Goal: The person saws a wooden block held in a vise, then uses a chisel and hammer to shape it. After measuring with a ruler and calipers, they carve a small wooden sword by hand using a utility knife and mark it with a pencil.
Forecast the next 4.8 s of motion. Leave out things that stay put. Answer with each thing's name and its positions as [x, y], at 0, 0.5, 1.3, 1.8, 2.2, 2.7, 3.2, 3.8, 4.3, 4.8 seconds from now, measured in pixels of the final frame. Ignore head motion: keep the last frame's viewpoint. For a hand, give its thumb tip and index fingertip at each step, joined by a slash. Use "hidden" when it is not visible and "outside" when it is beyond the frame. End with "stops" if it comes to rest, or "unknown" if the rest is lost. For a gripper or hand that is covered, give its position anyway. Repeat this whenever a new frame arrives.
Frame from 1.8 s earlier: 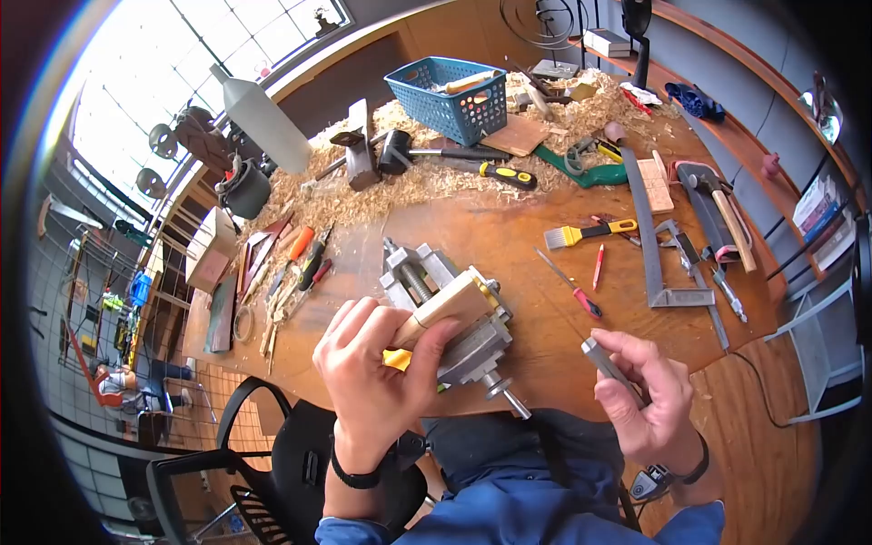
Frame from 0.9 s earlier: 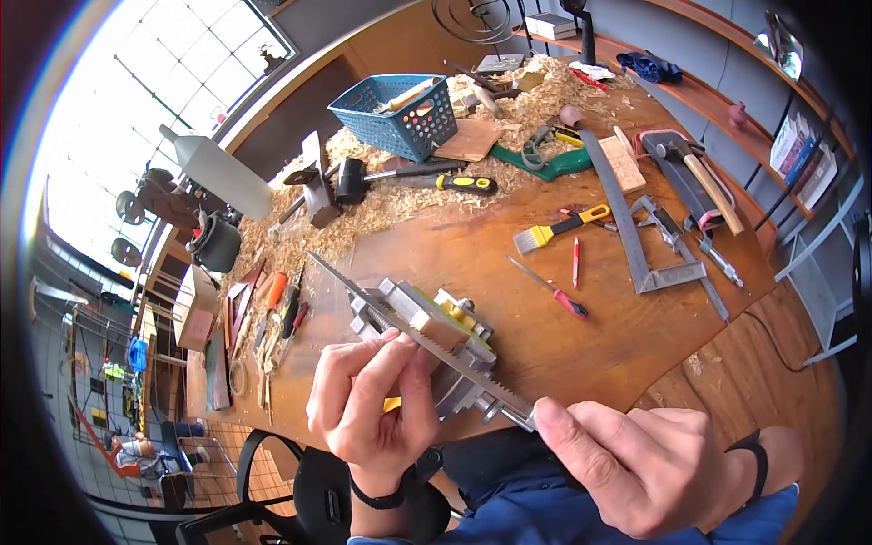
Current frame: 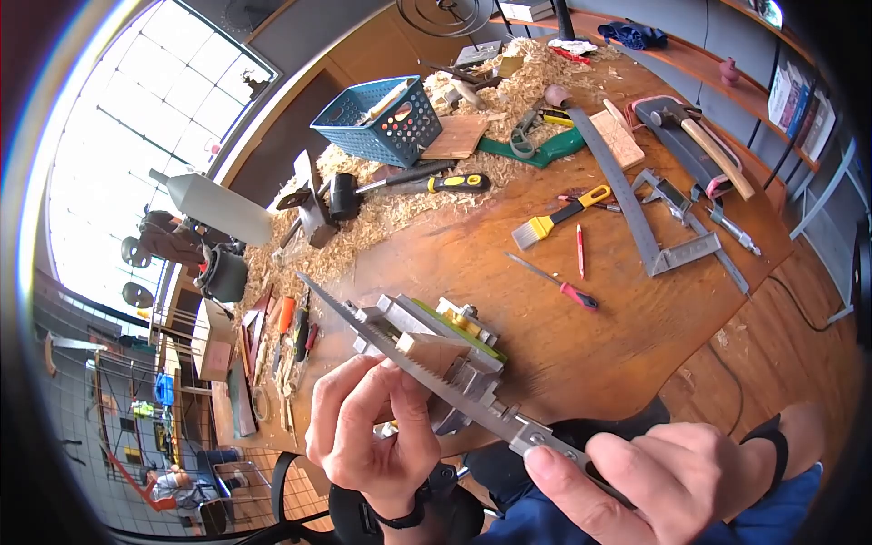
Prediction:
narrow hand saw with grey handle: [456, 399] [498, 422] [476, 412] [396, 364] [447, 396] [487, 392] [488, 368] [469, 375] [391, 342] [421, 351]
left hand: [405, 365]/[390, 361] [401, 365]/[390, 361] [392, 371]/[389, 362] [396, 375]/[390, 366] [390, 367]/[388, 351] [390, 350]/[387, 339] [391, 357]/[388, 341] [379, 359]/[375, 343] stops
right hand: [609, 483]/[553, 456] [645, 499]/[615, 483] [646, 490]/[595, 475] [545, 430]/[473, 391] [608, 480]/[537, 459] [643, 478]/[597, 463] [650, 442]/[599, 419] [635, 456]/[569, 439] [547, 410]/[470, 372] [584, 425]/[515, 390]

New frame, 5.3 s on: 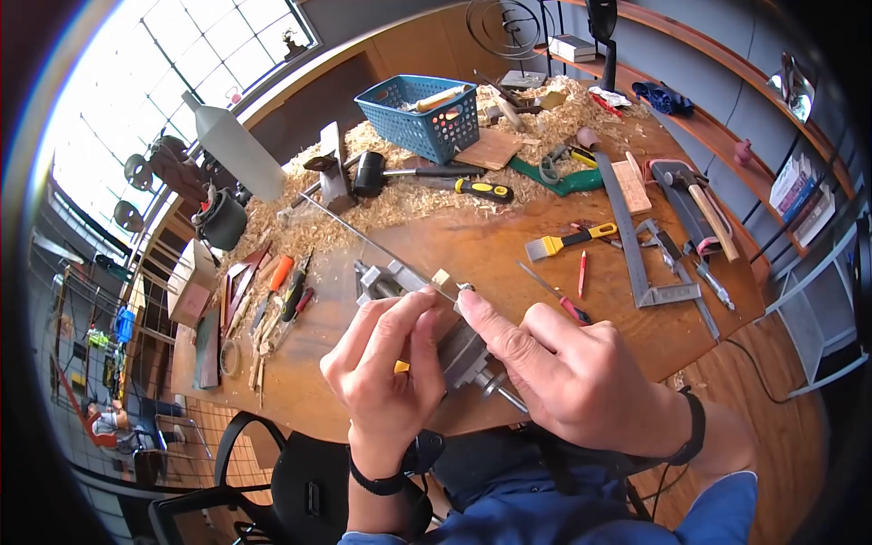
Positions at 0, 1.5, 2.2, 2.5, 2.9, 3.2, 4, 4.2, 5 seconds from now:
narrow hand saw with grey handle: [411, 270] [449, 300] [448, 297] [476, 316] [472, 314] [427, 281] [472, 292] [481, 321] [471, 315]
left hand: [421, 312]/[428, 295] [426, 314]/[428, 296] [431, 317]/[426, 293] [430, 317]/[427, 293] [431, 319]/[426, 295] [431, 316]/[427, 295] [422, 317]/[409, 301] [433, 305]/[425, 289] [424, 305]/[426, 286]
right hand: [521, 362]/[477, 296] [572, 396]/[518, 337] [562, 397]/[526, 339] [593, 416]/[563, 362] [582, 419]/[553, 368] [546, 377]/[496, 316] [587, 393]/[572, 330] [607, 421]/[573, 362] [607, 405]/[563, 349]

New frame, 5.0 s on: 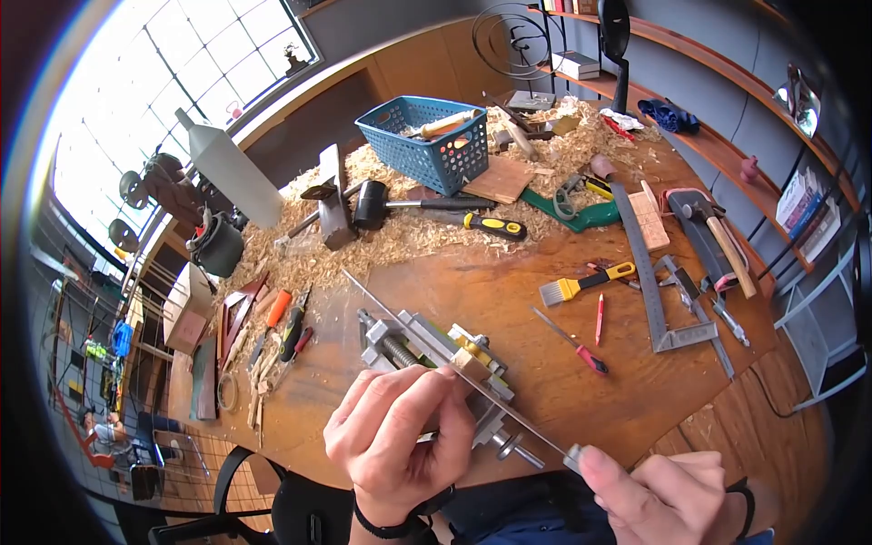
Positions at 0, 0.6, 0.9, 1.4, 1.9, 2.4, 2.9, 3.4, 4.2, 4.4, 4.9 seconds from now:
narrow hand saw with grey handle: [495, 402] [421, 344] [429, 344] [425, 347] [455, 369] [540, 432] [479, 388] [424, 344] [542, 438] [508, 405] [416, 336]
right hand: [632, 485]/[599, 452] [543, 438]/[496, 387] [534, 435]/[506, 381] [542, 437]/[515, 383] [575, 456]/[538, 420] [663, 508]/[648, 485] [601, 476]/[571, 444] [539, 447]/[499, 387] [655, 518]/[649, 495] [611, 490]/[600, 454] [531, 427]/[494, 374]

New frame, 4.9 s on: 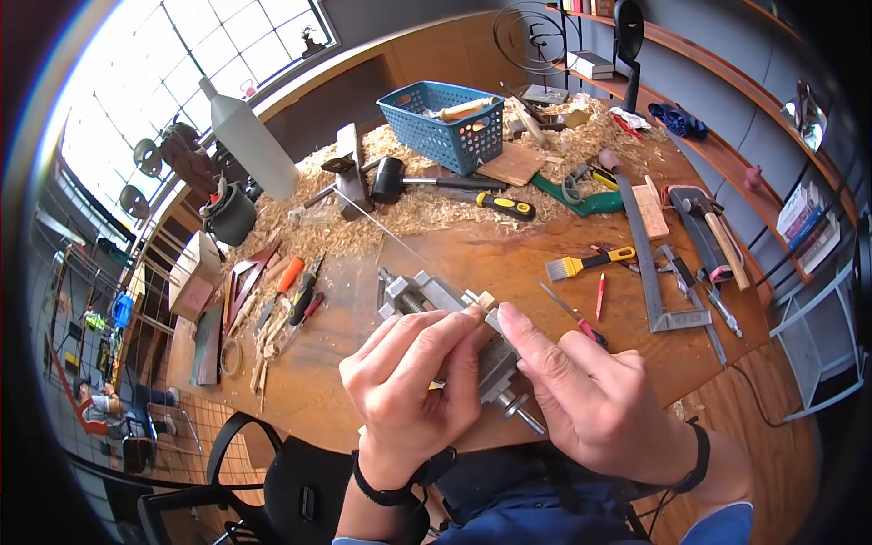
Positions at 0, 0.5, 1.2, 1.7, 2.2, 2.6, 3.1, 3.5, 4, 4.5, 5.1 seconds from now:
narrow hand saw with grey handle: [443, 275] [442, 268] [587, 241] [599, 273] [593, 275] [588, 277] [590, 280] [579, 315] [495, 357] [487, 350] [496, 341]
left hand: [462, 333]/[469, 317] [464, 330]/[464, 318] [467, 332]/[467, 316] [473, 332]/[454, 310] [509, 340]/[461, 286] [520, 334]/[453, 269] [480, 337]/[432, 294] [467, 328]/[454, 316] [460, 335]/[474, 314] [458, 325]/[475, 306] [460, 318]/[473, 301]
right hand: [541, 369]/[513, 308] [545, 351]/[529, 292] [654, 345]/[640, 322] [649, 334]/[636, 337] unknown

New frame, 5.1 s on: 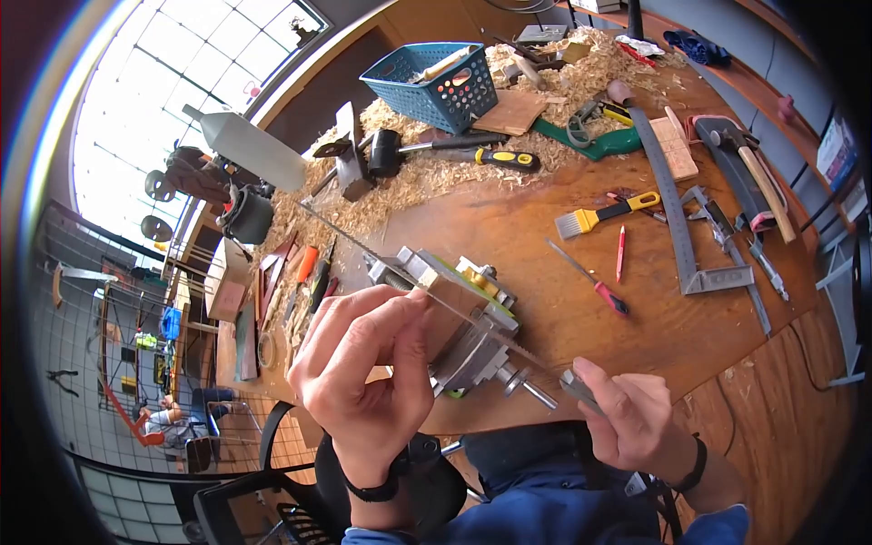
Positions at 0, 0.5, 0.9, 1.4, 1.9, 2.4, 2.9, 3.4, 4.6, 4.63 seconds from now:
narrow hand saw with grey handle: [477, 324] [477, 321] [475, 343] [473, 319] [644, 194] [631, 216] [579, 284] [583, 280] [607, 283] [607, 283]
left hand: [412, 311]/[414, 294] [414, 311]/[415, 297] [419, 304]/[412, 298] [413, 309]/[414, 297] [406, 323]/[407, 309] [440, 345]/[444, 309] [589, 439]/[551, 251] [596, 446]/[576, 269] [598, 429]/[597, 300] [598, 428]/[598, 302]
right hand: [582, 403]/[579, 360] [575, 413]/[568, 363] [583, 403]/[572, 366] [589, 402]/[553, 386] [688, 388]/[675, 446] [683, 425]/[664, 481] [649, 475]/[615, 503] [639, 469]/[603, 493] [619, 499]/[585, 507] [619, 499]/[586, 507]

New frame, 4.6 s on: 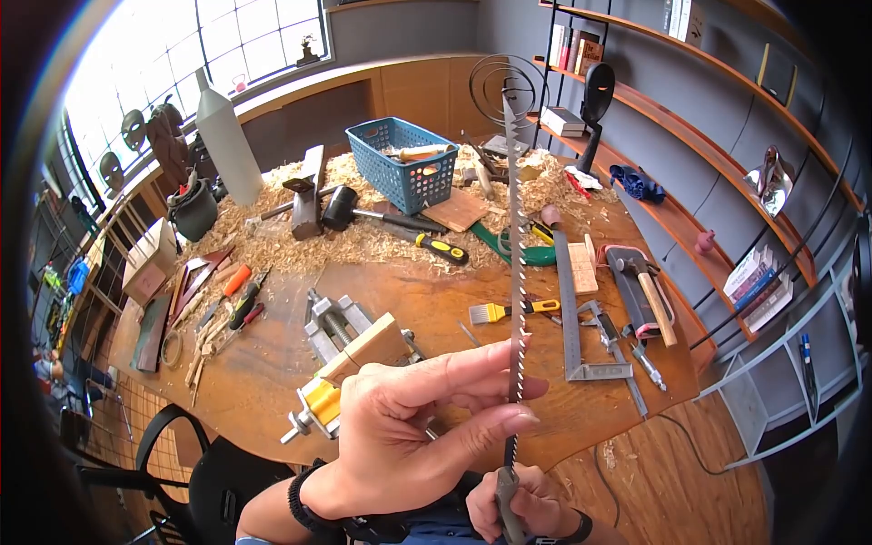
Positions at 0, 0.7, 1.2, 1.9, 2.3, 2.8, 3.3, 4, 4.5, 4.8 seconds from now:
narrow hand saw with grey handle: [519, 341] [511, 340] [513, 342] [521, 381] [523, 381] [522, 373] [518, 369] [521, 361] [514, 359] [511, 359]
left hand: [513, 421]/[521, 338] [511, 416]/[518, 340] [507, 425]/[523, 353] [504, 429]/[539, 373] [495, 429]/[533, 367] [492, 420]/[518, 356] [493, 417]/[517, 355] [496, 436]/[523, 371] [495, 423]/[514, 364] [492, 423]/[511, 364]
right hand: [525, 498]/[492, 522] [515, 503]/[495, 519] [509, 517]/[504, 520] outside outside outside outside [534, 518]/[502, 532] [526, 512]/[506, 529] [543, 514]/[506, 537]

